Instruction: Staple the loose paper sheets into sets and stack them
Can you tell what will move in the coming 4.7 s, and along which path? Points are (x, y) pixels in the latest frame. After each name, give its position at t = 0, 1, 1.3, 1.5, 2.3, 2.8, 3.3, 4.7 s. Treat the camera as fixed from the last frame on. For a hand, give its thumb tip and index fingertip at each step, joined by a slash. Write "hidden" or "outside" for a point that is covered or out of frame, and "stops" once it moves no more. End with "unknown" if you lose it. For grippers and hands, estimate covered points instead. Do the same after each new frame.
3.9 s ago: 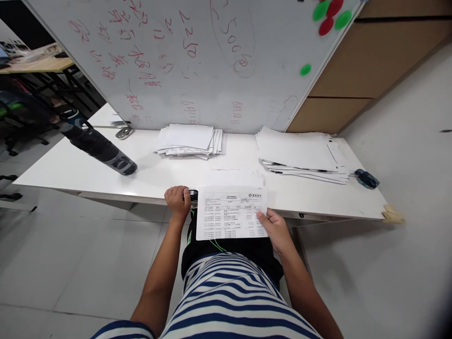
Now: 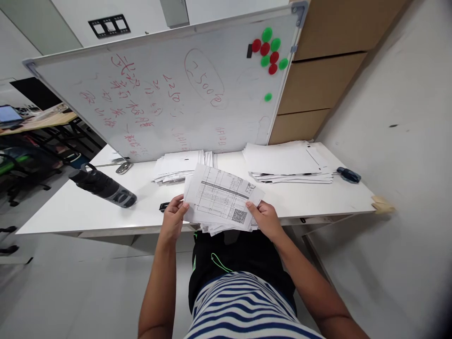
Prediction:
black stapler: (172, 206) (172, 206) (172, 206) (172, 206) (172, 206) (172, 206) (177, 208) (183, 214)
paper set with QR code form: (222, 198) (223, 197) (225, 199) (228, 198) (225, 203) (224, 201) (221, 212) (208, 219)
left hand: (188, 202)/(185, 195) (207, 204)/(204, 195) (208, 206)/(206, 200) (208, 207)/(207, 202) (206, 206)/(205, 203) (199, 207)/(195, 202) (178, 210)/(177, 201) (195, 195)/(192, 193)
right hand: (247, 202)/(243, 205) (245, 205)/(244, 196) (245, 206)/(244, 200) (246, 208)/(245, 201) (246, 208)/(249, 200) (244, 211)/(248, 208) (237, 217)/(238, 208) (226, 222)/(223, 213)

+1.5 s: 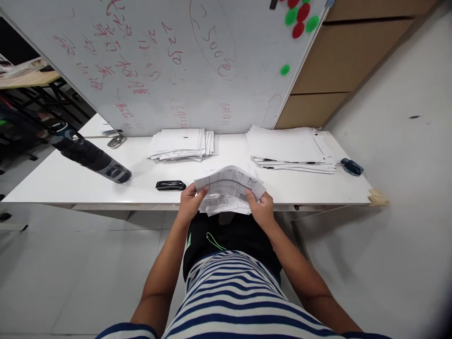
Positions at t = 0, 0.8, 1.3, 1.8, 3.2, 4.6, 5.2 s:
black stapler: (171, 186) (171, 186) (171, 186) (174, 188) (180, 195) stops
paper set with QR code form: (229, 182) (225, 186) (224, 184) (221, 195) (207, 202) (207, 203) (210, 199)
left hand: (207, 189)/(206, 184) (205, 187)/(203, 185) (198, 188)/(194, 183) (175, 190)/(174, 181) (193, 176)/(189, 175) (190, 180)/(187, 178) (179, 188)/(183, 190)
right hand: (247, 192)/(245, 186) (246, 192)/(249, 185) (243, 195)/(247, 193) (236, 200)/(238, 192) (225, 204)/(222, 196) (222, 212)/(222, 201) (227, 204)/(226, 208)

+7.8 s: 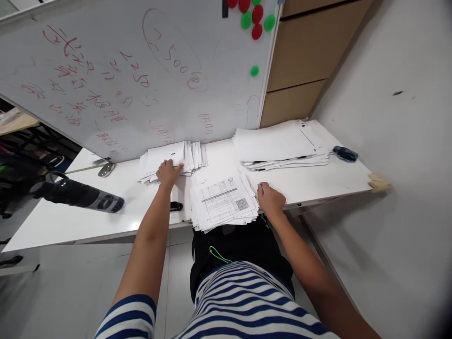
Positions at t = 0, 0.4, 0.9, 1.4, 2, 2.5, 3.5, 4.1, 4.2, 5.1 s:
paper set with text and bold headings: (166, 156) (166, 155) (166, 156) (164, 155) (184, 154) (212, 195) (214, 199) (216, 197) (219, 196) (217, 200)
left hand: (181, 164)/(173, 161) (172, 164)/(170, 162) (176, 164)/(172, 163) (171, 160)/(171, 165) (178, 171)/(190, 167) (196, 204)/(199, 193) (188, 212)/(196, 205) (202, 208)/(203, 202) stops
right hand: (260, 186)/(261, 185) (260, 186)/(260, 185) (260, 186)/(260, 185) (260, 186)/(261, 185) (258, 183)/(259, 183) (241, 200)/(232, 189) (240, 200)/(237, 191) (234, 201)/(235, 195) (235, 201)/(235, 195) (237, 205)/(236, 201)

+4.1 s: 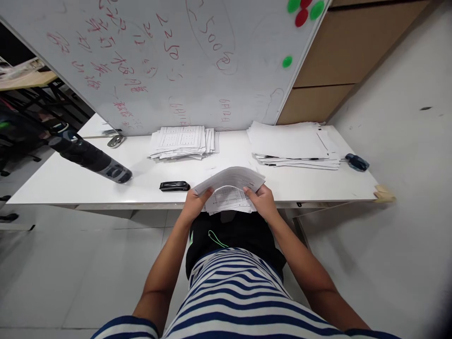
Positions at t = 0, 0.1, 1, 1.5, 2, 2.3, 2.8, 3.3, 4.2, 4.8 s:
paper set with text and bold headings: (229, 179) (232, 178) (228, 183) (224, 194) (221, 194) (218, 194) (211, 195) (207, 196) stops
left hand: (213, 187)/(214, 183) (215, 188)/(214, 184) (211, 188)/(211, 185) (205, 191)/(204, 188) (184, 188)/(177, 176) (179, 188)/(177, 181) (180, 191)/(177, 184) (180, 192)/(178, 183) (191, 168)/(187, 167) (193, 171)/(189, 169)
right hand: (245, 186)/(245, 182) (246, 186)/(245, 181) (247, 190)/(244, 188) (242, 194)/(240, 191) (240, 195)/(238, 191) (236, 195)/(234, 191) (225, 196)/(224, 190) stops

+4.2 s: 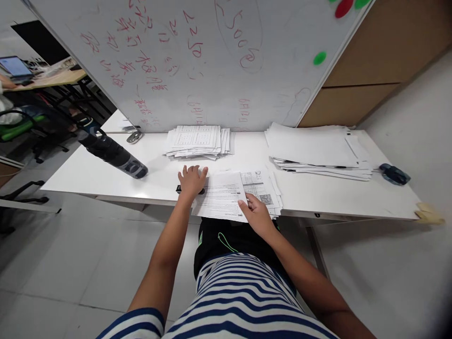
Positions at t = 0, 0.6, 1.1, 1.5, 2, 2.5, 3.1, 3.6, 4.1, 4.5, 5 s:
paper set with text and bold headings: (220, 197) (221, 199) (223, 196) (240, 192) (239, 185) (241, 194) (239, 195) (244, 195) (241, 198) stops
left hand: (206, 168)/(201, 167) (208, 172)/(204, 169) (193, 179)/(198, 181) (192, 181)/(195, 188) (191, 181)/(194, 189) (192, 182)/(194, 189) (200, 182)/(199, 177) (220, 188)/(217, 180) (215, 174)/(214, 170) (211, 150)/(207, 145) (210, 145)/(204, 141)
right hand: (240, 201)/(236, 194) (240, 202)/(237, 195) (241, 200)/(237, 205) (265, 195)/(260, 191) (264, 190)/(258, 186) (265, 193)/(274, 178) (271, 196)/(283, 183) (264, 198)/(277, 185) (281, 188)/(284, 178) stops

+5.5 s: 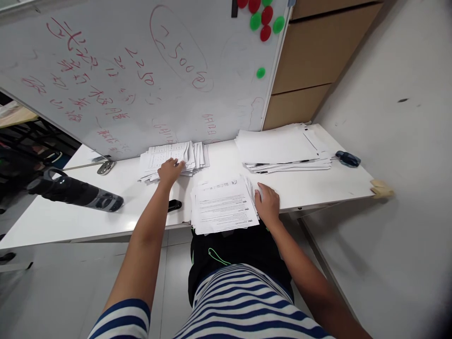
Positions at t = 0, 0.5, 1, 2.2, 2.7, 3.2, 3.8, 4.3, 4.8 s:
black stapler: (167, 206) (167, 206) (167, 206) (167, 206) (167, 206) (167, 206) (168, 207) (175, 211) (176, 213)
paper set with plain text: (168, 156) (167, 156) (168, 155) (223, 193) (218, 196) (214, 205) (216, 214) (210, 219) (201, 217)
left hand: (183, 162)/(179, 161) (173, 161)/(173, 165) (178, 160)/(173, 160) (193, 200)/(204, 191) (189, 211)/(193, 202) (196, 210)/(197, 210) (178, 211)/(171, 199) (178, 216)/(175, 209) (176, 211)/(177, 203)
right hand: (258, 191)/(257, 184) (258, 191)/(257, 184) (258, 191)/(257, 184) (251, 200)/(245, 184) (237, 205)/(236, 201) (233, 211)/(232, 208) (235, 218)/(234, 213) (228, 219)/(226, 209) (219, 215)/(217, 206)

